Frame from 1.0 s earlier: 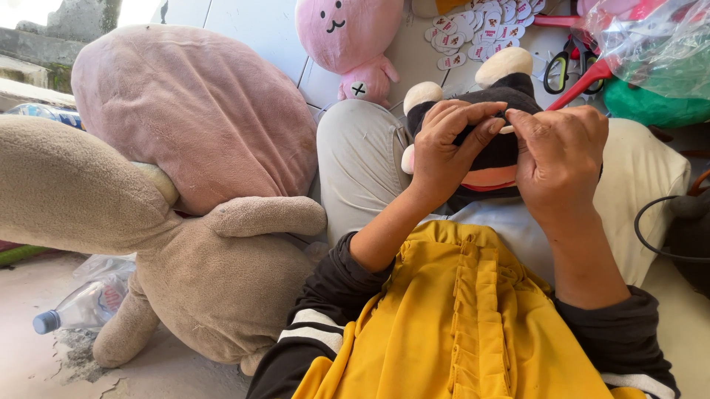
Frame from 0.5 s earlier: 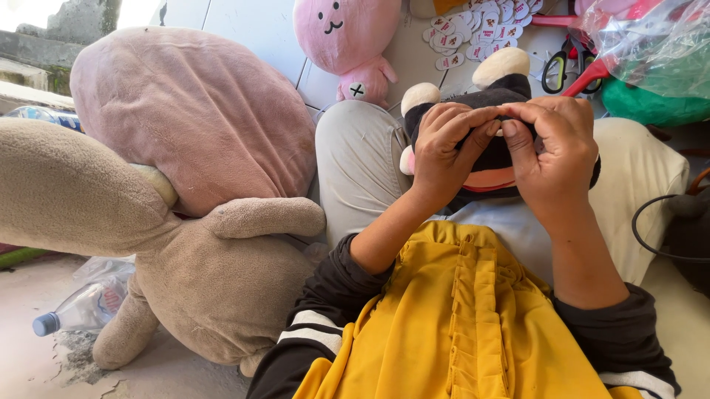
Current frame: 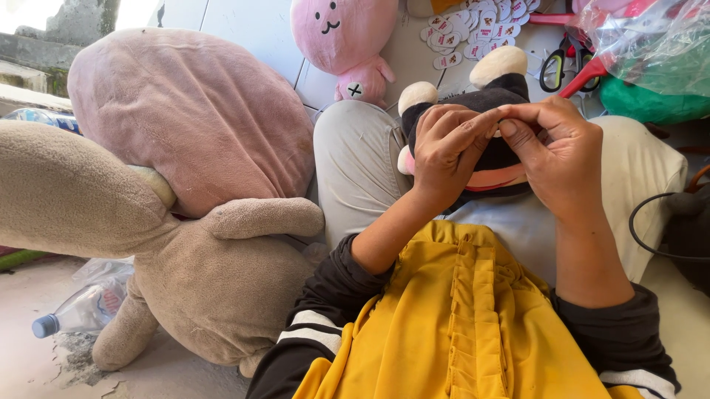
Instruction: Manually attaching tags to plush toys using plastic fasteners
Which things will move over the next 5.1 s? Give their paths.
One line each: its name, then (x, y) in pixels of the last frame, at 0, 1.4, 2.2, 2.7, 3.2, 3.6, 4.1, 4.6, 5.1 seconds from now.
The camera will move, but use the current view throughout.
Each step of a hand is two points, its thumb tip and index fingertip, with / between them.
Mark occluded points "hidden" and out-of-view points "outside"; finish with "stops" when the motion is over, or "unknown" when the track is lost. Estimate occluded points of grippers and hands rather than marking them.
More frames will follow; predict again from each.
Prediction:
black and pink plush doll: (490, 146) (489, 146) (490, 147) (492, 148) (490, 143) (490, 141) (491, 137) (485, 111) (476, 112)
white printed paper tag: hidden hidden hidden hidden (529, 117) (542, 109) (560, 102) (535, 72) (516, 49)
left hand: (488, 125)/(501, 109) (486, 125)/(477, 112) (487, 125)/(475, 114) (487, 125)/(476, 113) (462, 111)/(461, 96) (462, 116)/(466, 100) (471, 114)/(470, 100) (461, 101)/(457, 67) (430, 113)/(401, 80)
right hand: (504, 118)/(502, 108) (514, 112)/(511, 111) (509, 113)/(507, 117) (503, 114)/(504, 118) (512, 135)/(526, 101) (532, 117)/(546, 94) (546, 112)/(576, 84) (501, 148)/(547, 93) (499, 147)/(533, 138)

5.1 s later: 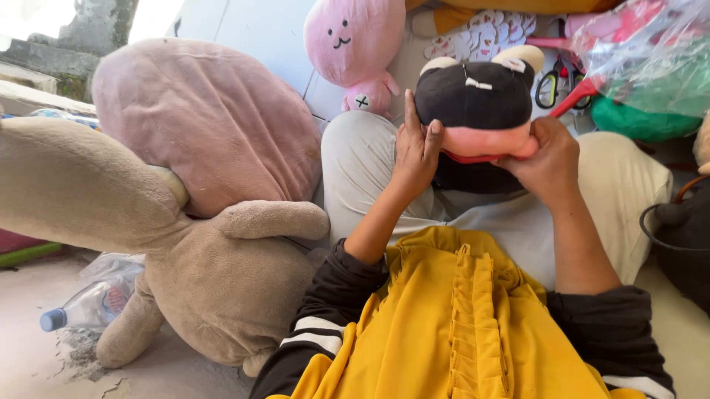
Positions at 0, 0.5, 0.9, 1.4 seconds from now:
black and pink plush doll: (477, 122) (481, 92) (441, 133) (416, 95)
white printed paper tag: (514, 65) (466, 80) (366, 121) hidden
left hand: (435, 121)/(407, 91) (459, 153)/(438, 106) (415, 146)/(417, 141) (381, 116)/(378, 100)
right hand: (497, 156)/(530, 147) (448, 153)/(477, 151) (417, 185)/(421, 161) (504, 10)/outside

